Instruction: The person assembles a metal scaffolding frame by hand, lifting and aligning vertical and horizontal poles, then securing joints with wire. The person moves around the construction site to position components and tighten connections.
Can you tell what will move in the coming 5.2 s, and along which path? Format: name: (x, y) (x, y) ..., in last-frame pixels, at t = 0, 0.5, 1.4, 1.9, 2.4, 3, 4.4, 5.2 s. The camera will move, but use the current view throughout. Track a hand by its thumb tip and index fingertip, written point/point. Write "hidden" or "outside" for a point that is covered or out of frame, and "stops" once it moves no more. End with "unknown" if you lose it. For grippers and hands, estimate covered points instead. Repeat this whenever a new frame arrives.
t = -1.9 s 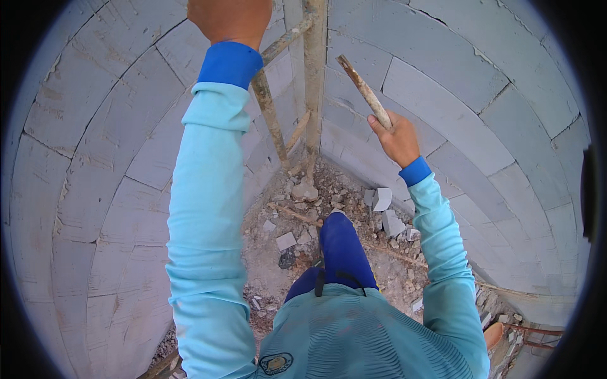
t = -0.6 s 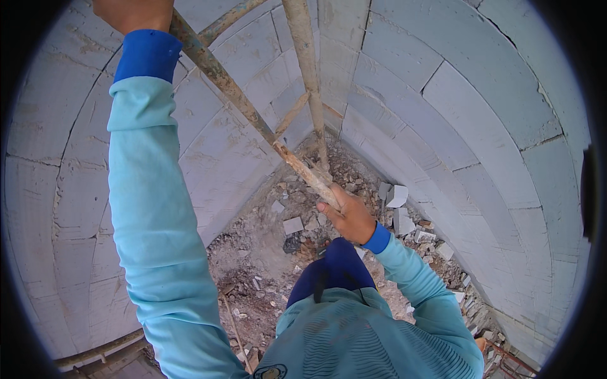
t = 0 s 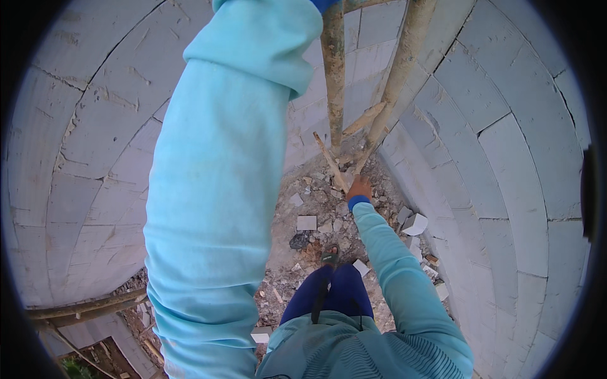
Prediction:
rusty metal scaffold frame: (324, 71) (333, 91) hidden hidden hidden (72, 320) (68, 344) hidden
metal scaffold cross brace: (337, 171) (323, 200) (323, 200) (323, 200) (323, 200) (323, 200) hidden hidden
right hand: (348, 189)/(355, 180) (377, 257)/(382, 251) unknown

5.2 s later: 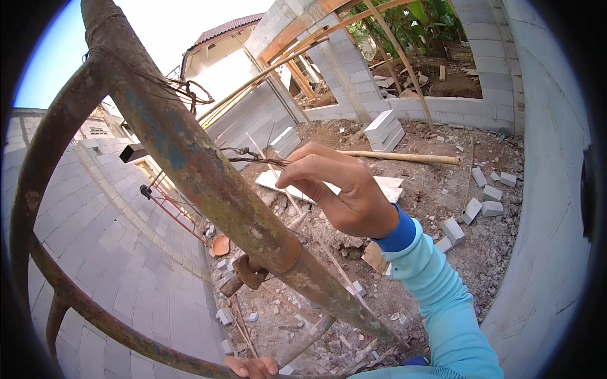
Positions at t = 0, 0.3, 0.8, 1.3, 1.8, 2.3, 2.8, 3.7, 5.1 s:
rusty metal scaffold frame: (213, 185) (184, 206) (162, 213) (178, 217) (229, 182) (240, 179) (238, 180) (261, 163) (274, 161)
thin tie wire: (298, 256) (298, 256) (298, 256) (313, 254) (305, 229) (299, 228) (301, 231) (296, 247) (308, 249)
bundle of twisted rusty wire: (251, 158) (245, 139) (230, 92) stops
left hand: outside/(236, 367) outside/(230, 371) outside/(230, 375) outside/(230, 373) outside/(237, 368) outside/(236, 364) outside/(236, 364) outside/(243, 361) outside/(246, 359)
right hand: (296, 190)/(278, 178) (310, 211)/(286, 187) (276, 215)/(244, 193) (339, 258)/(332, 250) (316, 213)/(316, 210) (312, 237)/(292, 222) (310, 234)/(301, 228) (352, 273)/(335, 258) (323, 245)/(355, 234)

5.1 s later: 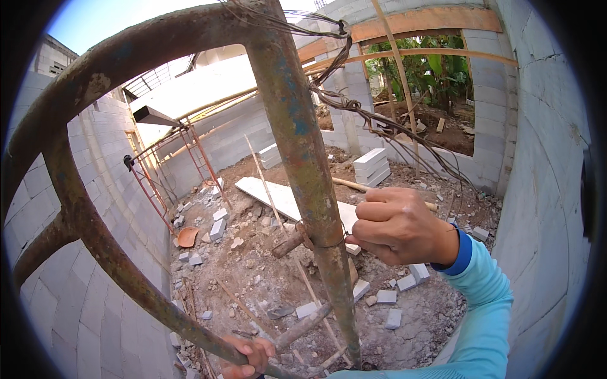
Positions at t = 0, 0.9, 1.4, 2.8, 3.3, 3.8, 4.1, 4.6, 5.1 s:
thin tie wire: (344, 238) (345, 232) (345, 224) (340, 213) (344, 226) (352, 237) (353, 238) (344, 239) (354, 237)
left hand: (247, 368)/(239, 346) (246, 366)/(237, 343) (246, 367)/(238, 343) (249, 370)/(242, 345) (246, 369)/(237, 345) (248, 369)/(240, 344) (248, 368)/(238, 345) (244, 370)/(235, 347) (247, 362)/(230, 337)
right hand: (350, 240)/(374, 234) (351, 221)/(371, 241) (352, 235)/(364, 232) (361, 200)/(359, 191) (349, 224)/(373, 226) (369, 257)/(369, 251) (380, 225)/(355, 263) (354, 244)/(363, 243) (379, 246)/(380, 240)

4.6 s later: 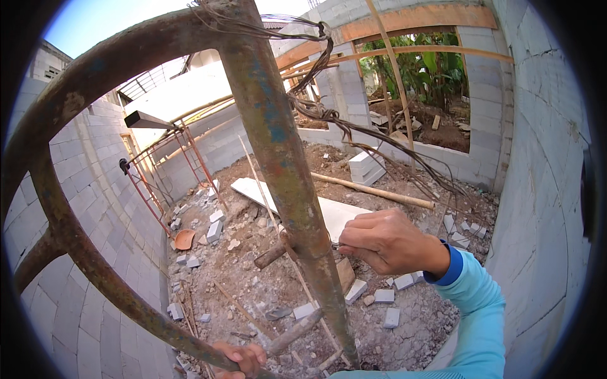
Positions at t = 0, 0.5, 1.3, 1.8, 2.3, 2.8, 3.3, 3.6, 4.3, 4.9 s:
rusty metal scaffold frame: (286, 171) (283, 174) (296, 191) stops
thin tie wire: (335, 245) (345, 244) (358, 250) (355, 257) (348, 247) (362, 255) (352, 243) (351, 242) (351, 241) (350, 246)
left hand: (238, 375)/(229, 353) (240, 368)/(223, 344) (371, 268)/(357, 247) (360, 272)/(359, 263) (360, 272)/(361, 248) (371, 268)/(378, 263) (374, 264)/(368, 254) (375, 264)/(372, 261) (367, 269)/(367, 270) (369, 269)/(372, 264)
right hand: (346, 251)/(355, 250) (371, 253)/(372, 247) (382, 275)/(379, 265) (374, 260)/(373, 254) (380, 273)/(379, 263) (384, 252)/(383, 247) (371, 250)/(367, 246) (369, 243)/(372, 241) (369, 243)/(373, 243) (370, 259)/(361, 255)

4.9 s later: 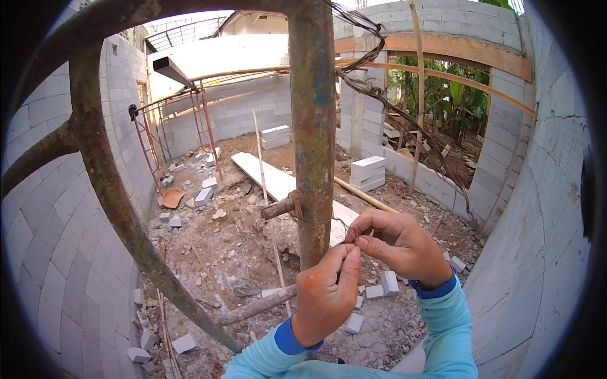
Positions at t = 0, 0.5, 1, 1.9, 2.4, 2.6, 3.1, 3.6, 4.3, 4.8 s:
left hand: (356, 253)/(359, 251) (360, 253)/(359, 244) (361, 249)/(360, 229) (357, 227)/(359, 228) (355, 232)/(363, 234) (353, 236)/(360, 239) (345, 248)/(347, 249) (345, 248)/(341, 245) (346, 249)/(350, 250) (293, 366)/(298, 350)
right hand: (359, 244)/(352, 238) (369, 238)/(369, 231) (364, 238)/(368, 230) (377, 236)/(374, 225) (372, 209)/(368, 206) (378, 205)/(374, 201) (383, 216)/(378, 210) (382, 219)/(383, 215) (354, 235)/(351, 229) (347, 246)/(355, 229)

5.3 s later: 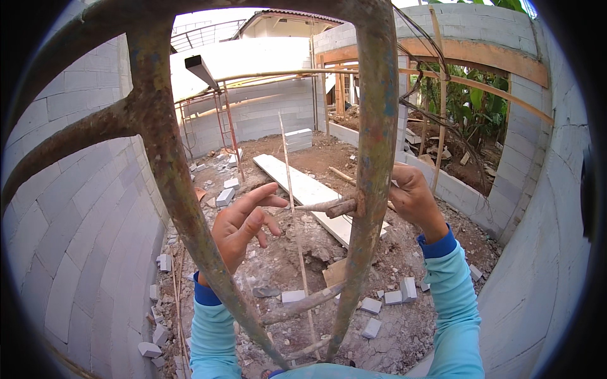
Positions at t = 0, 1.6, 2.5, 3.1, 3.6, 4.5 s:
rusty metal scaffold frame: (375, 161) (185, 282) (255, 291) (263, 344) outside outside
metal scaffold cross brace: (318, 207) (318, 207) (303, 216) (270, 231) (282, 245) (277, 261)
left hand: (263, 207)/(273, 188) (219, 258)/(212, 249) (305, 222)/(313, 224) (257, 259)/(274, 255) (285, 276)/(293, 272) (278, 304)/(285, 298)
right hand: (374, 182)/(363, 172) (222, 314)/(299, 305) (224, 331)/(285, 322) outside/(319, 377) outside outside

